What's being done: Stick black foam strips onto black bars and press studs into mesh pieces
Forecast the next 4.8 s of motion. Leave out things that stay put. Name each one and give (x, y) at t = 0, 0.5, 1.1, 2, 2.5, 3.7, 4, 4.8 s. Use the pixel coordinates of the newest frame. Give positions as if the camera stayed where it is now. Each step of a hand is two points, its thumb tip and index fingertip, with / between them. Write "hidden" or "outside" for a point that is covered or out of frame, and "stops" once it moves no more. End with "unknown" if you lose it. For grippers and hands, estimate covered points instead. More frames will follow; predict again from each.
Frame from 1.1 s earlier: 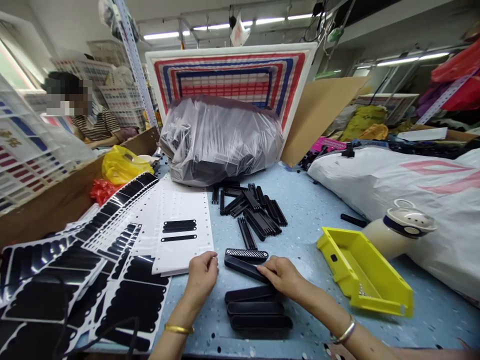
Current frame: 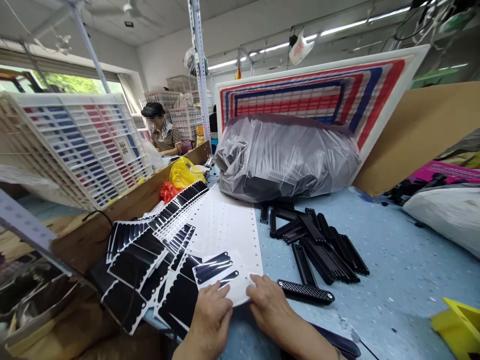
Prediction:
white backing sheet with black strips: (221, 278) (231, 318) (241, 319) outside outside outside outside outside
left hand: (224, 309)/(234, 307) (214, 291)/(222, 295) (229, 286)/(228, 291) (263, 330)/(265, 353) (262, 333)/(268, 345) (261, 325)/(260, 346) (253, 316)/(249, 333) (237, 307)/(237, 323)
right hand: (257, 302)/(245, 293) (269, 347)/(248, 338) (258, 324)/(252, 308) (250, 320)/(258, 333) (259, 314)/(261, 328) (257, 333)/outside (251, 327)/(247, 334) (249, 329)/(253, 348)

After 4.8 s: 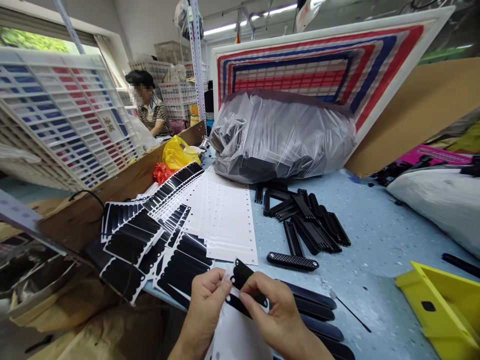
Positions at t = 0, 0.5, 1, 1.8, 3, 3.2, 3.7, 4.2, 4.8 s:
white backing sheet with black strips: (237, 325) (226, 305) (231, 309) (239, 339) (231, 241) stops
black foam strip: hidden hidden hidden (234, 299) (294, 286) (305, 292) (327, 273) (309, 277) (294, 275)
black mesh-faced bar: (292, 261) (292, 261) (292, 261) (292, 261) (292, 261) (292, 261) (292, 261) (298, 280) (293, 280)
left hand: (234, 275)/(233, 289) (200, 272)/(201, 270) (204, 277)/(201, 283) (235, 293)/(231, 310) (274, 264)/(265, 269) (287, 268)/(277, 273) (287, 263)/(282, 263) (271, 271)/(279, 275) (274, 274)/(280, 269)
right hand: (244, 293)/(247, 308) (242, 270)/(242, 265) (246, 277)/(243, 271) (227, 293)/(234, 309) (342, 319)/(327, 303) (327, 302)/(317, 292) (345, 287)/(335, 287) (323, 284)/(315, 284) (319, 282)/(307, 277)

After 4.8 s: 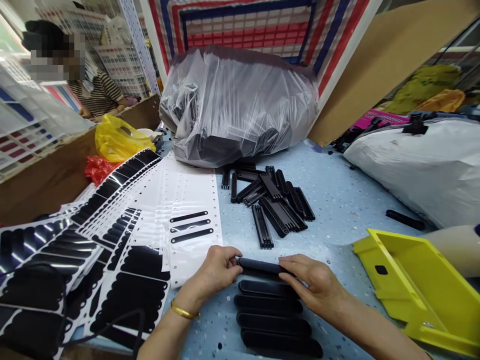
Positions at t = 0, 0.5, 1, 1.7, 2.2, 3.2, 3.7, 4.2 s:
left hand: (240, 269)/(246, 261) (239, 269)/(245, 263) (239, 270)/(245, 264) (238, 270)/(244, 262) (238, 269)/(243, 262) (245, 258)/(242, 265) (243, 257)/(240, 267) (248, 257)/(241, 268)
right hand: (284, 270)/(273, 266) (283, 268)/(274, 267) (283, 270)/(275, 272) (282, 272)/(279, 280) (283, 273)/(279, 282) (281, 274)/(277, 282) (280, 276)/(274, 276) (281, 276)/(272, 273)

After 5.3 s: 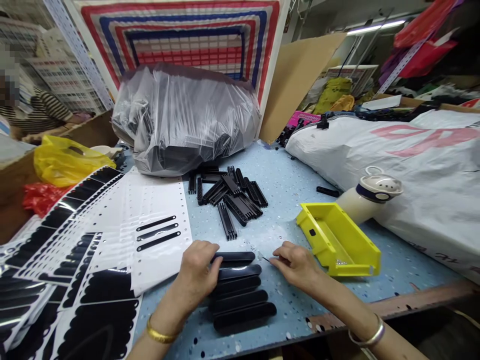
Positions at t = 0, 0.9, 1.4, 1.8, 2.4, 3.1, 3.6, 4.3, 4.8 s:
black mesh-faced bar: (245, 316) (245, 316) (245, 316) (245, 316) (245, 316) (245, 316) (245, 316) (245, 316) (239, 306)
thin black pick stick: (268, 260) (285, 252) (283, 251) (282, 250) (278, 246) stops
left hand: (218, 255)/(222, 253) (237, 262)/(237, 264) (237, 261)/(238, 262) (236, 260)/(236, 260) (211, 251)/(217, 251) (221, 250)/(220, 244) (205, 264)/(212, 264) (229, 355)/(221, 321) (224, 328)/(217, 260)
right hand: (272, 258)/(273, 261) (246, 253)/(251, 260) (246, 244)/(250, 251) (238, 252)/(248, 260) (231, 252)/(239, 257) (234, 238)/(239, 249) (244, 244)/(246, 255) (256, 275)/(254, 247) (268, 320)/(256, 275)

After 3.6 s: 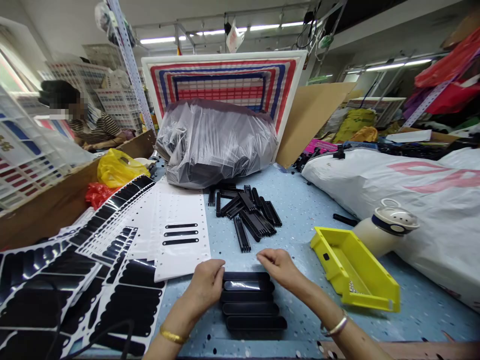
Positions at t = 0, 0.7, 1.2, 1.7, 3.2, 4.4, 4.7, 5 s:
black mesh-faced bar: (246, 276) (246, 276) (248, 271) (246, 272) (245, 242) (244, 247) (246, 251) (244, 247)
black mesh-faced bar: (247, 286) (247, 286) (248, 281) (245, 282) (244, 257) (243, 263) (247, 265) (249, 264)
black mesh-faced bar: (247, 297) (247, 297) (247, 292) (247, 291) (245, 265) (243, 271) stops
black mesh-faced bar: (251, 309) (251, 309) (248, 303) (248, 302) (246, 276) (242, 284) stops
black mesh-faced bar: (256, 323) (256, 323) (250, 315) (252, 317) (247, 288) (241, 298) stops
left hand: (221, 269)/(227, 271) (239, 357)/(231, 328) (234, 336)/(231, 269) (226, 330)/(228, 266) (228, 238)/(231, 271) (227, 253)/(220, 262) (233, 256)/(231, 255) (235, 252)/(231, 253)
right hand: (258, 256)/(259, 268) (268, 287)/(266, 262) (277, 335)/(267, 290) (263, 272)/(256, 266) (255, 251)/(262, 263) (258, 251)/(254, 253) (260, 257)/(260, 263) (245, 243)/(250, 248)

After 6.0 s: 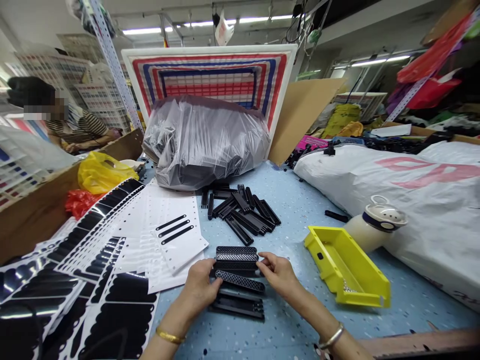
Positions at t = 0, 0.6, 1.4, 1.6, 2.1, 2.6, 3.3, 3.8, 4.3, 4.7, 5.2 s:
white backing sheet with black strips: (178, 237) (178, 237) (178, 237) (178, 237) (178, 237) (178, 237) (178, 237) (178, 237) (172, 235) (155, 285) (148, 341)
black mesh-faced bar: (236, 250) (236, 250) (236, 250) (236, 250) (236, 250) (238, 251) (241, 267) (234, 265) stops
black mesh-faced bar: (237, 258) (237, 257) (237, 257) (237, 257) (237, 257) (238, 258) (242, 275) (236, 275) stops
black mesh-faced bar: (236, 267) (238, 265) (238, 265) (238, 265) (238, 265) (239, 265) (243, 285) (238, 285) stops
black mesh-faced bar: (240, 282) (237, 276) (235, 279) (235, 279) (237, 276) (242, 277) (244, 296) stops
black mesh-faced bar: (237, 305) (237, 305) (232, 292) (234, 290) (240, 287) (243, 287) (245, 310) (241, 310) stops
left hand: (216, 278)/(219, 267) (215, 276)/(219, 257) (204, 296)/(210, 285) (207, 296)/(213, 274) (219, 289)/(216, 267) (222, 245)/(226, 243) (218, 268)/(220, 257) (197, 271)/(202, 259) (167, 262)/(178, 260) (146, 326)/(149, 310) (142, 334)/(148, 336)
right hand: (257, 260)/(253, 255) (257, 279)/(257, 283) (256, 298)/(258, 308) (267, 280)/(261, 283) (269, 268)/(259, 265) (254, 243)/(247, 249) (256, 255)/(248, 263) (269, 252)/(261, 256) (245, 259)/(244, 258) (191, 296)/(176, 301) outside/(180, 339)

